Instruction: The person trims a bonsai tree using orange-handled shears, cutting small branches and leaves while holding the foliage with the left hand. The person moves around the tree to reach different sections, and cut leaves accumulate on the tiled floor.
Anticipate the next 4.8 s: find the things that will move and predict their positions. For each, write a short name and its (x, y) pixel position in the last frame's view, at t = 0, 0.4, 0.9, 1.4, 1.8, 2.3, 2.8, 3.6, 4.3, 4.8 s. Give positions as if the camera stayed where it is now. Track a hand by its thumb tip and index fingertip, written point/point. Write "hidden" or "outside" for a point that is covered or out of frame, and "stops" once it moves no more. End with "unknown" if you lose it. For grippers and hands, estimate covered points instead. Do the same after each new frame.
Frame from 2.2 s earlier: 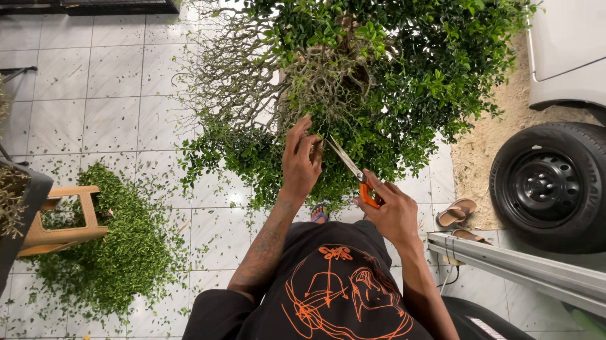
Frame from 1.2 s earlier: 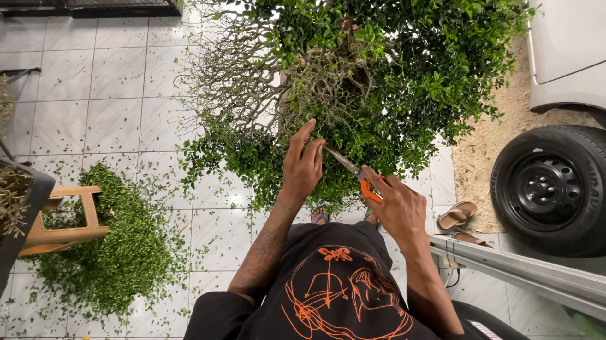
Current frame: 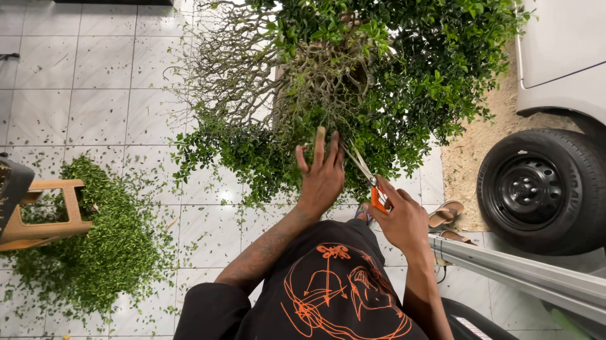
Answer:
orange-handled shears: (372, 180) (373, 179) (364, 164) (354, 153) (353, 156) (357, 154) (352, 154) (353, 150) (353, 150) (353, 145)
left hand: (337, 162)/(340, 141) (352, 175)/(352, 162) (325, 150)/(312, 118) (312, 129)/(302, 116) (316, 112)/(297, 117) (318, 115)/(305, 116) (305, 119)/(300, 114) (312, 122)/(310, 119) stops
right hand: (364, 205)/(379, 177) (362, 204)/(376, 174) (361, 190)/(373, 162) (355, 173)/(362, 146) (352, 180)/(360, 152) (359, 177)/(364, 149) (351, 179)/(356, 153) (353, 164)/(350, 155) (355, 165)/(355, 150) (354, 162)/(356, 148)

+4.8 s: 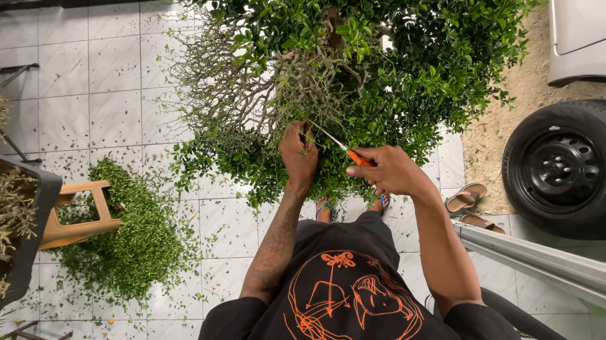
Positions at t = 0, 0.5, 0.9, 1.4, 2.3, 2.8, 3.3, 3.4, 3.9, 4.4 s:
orange-handled shears: (347, 150) (350, 152) (344, 154) (341, 150) (339, 153) (336, 151) (336, 149) (335, 150) (335, 149) (355, 183)
left hand: (307, 127)/(308, 124) (304, 126)/(302, 121) (307, 122)/(305, 118) (307, 123)/(299, 117) (309, 118)/(308, 121) (305, 119)/(307, 119) (302, 119)/(304, 118) (303, 118)/(305, 118) (304, 117)/(305, 118) (301, 118)/(299, 110)
right hand: (348, 170)/(352, 151) (349, 179)/(354, 157) (340, 178)/(349, 154) (335, 173)/(345, 151) (341, 170)/(338, 159) (339, 167)/(333, 160) (338, 164)/(333, 159) (337, 164)/(334, 159) (338, 162)/(332, 158) (359, 205)/(360, 189)

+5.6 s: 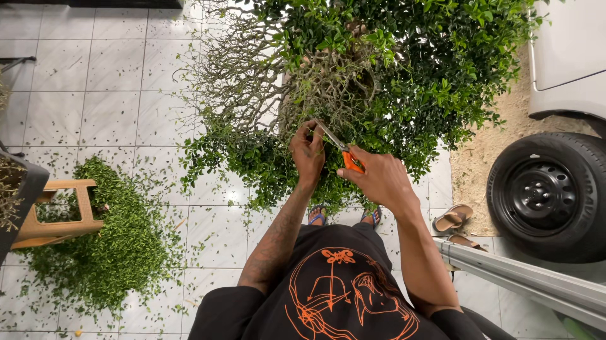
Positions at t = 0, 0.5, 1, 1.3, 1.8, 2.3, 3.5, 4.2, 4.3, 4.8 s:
orange-handled shears: (345, 149) (345, 149) (347, 151) (344, 155) (342, 150) (348, 160) (394, 173) (376, 148) stops
left hand: (317, 123)/(322, 124) (316, 123)/(320, 123) (317, 122)/(318, 121) (319, 125)/(319, 123) (319, 129)/(318, 127) (312, 125)/(318, 121) (360, 169)/(351, 145) stops
right hand: (338, 168)/(350, 150) (339, 171)/(349, 151) (342, 174)/(350, 152) (345, 170)/(344, 164) (344, 160)/(338, 159) (351, 174)/(346, 169) (390, 194)/(400, 169) (381, 171)/(384, 144) stops

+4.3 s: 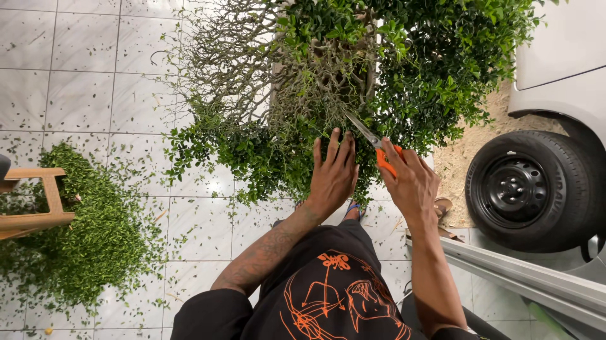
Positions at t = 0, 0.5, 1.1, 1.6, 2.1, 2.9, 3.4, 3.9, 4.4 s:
orange-handled shears: (377, 144) (377, 144) (387, 159) (395, 162) (391, 162) (373, 165) (372, 163) (369, 163) (368, 166)
right hand: (380, 167)/(385, 140) (380, 166)/(385, 140) (386, 182)/(395, 158) (390, 185)/(403, 158) (389, 185)/(396, 161) (375, 177)/(372, 169) (375, 177)/(374, 171) (380, 171)/(360, 178) (377, 170)/(355, 189)

